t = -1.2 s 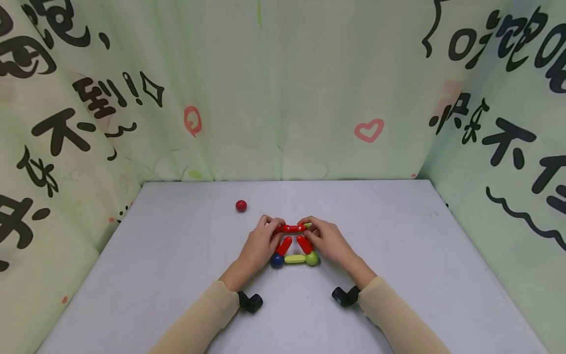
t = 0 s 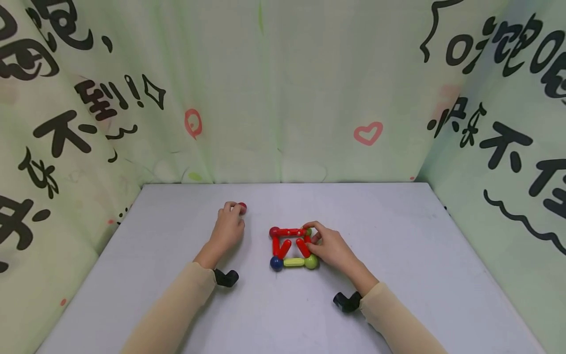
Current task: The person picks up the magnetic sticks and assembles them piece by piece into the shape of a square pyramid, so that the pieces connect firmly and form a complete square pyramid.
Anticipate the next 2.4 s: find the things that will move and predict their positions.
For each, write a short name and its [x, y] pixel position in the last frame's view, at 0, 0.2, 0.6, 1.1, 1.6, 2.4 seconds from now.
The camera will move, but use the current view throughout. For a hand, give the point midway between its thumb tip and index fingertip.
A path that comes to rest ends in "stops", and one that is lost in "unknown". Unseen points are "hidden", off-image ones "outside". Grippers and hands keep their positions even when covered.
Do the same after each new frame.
red magnetic ball: [241, 208] [241, 209] [246, 216] [274, 221] [294, 233] hidden
left hand: [251, 213] [251, 208] [258, 215] [284, 220] [302, 231] unknown

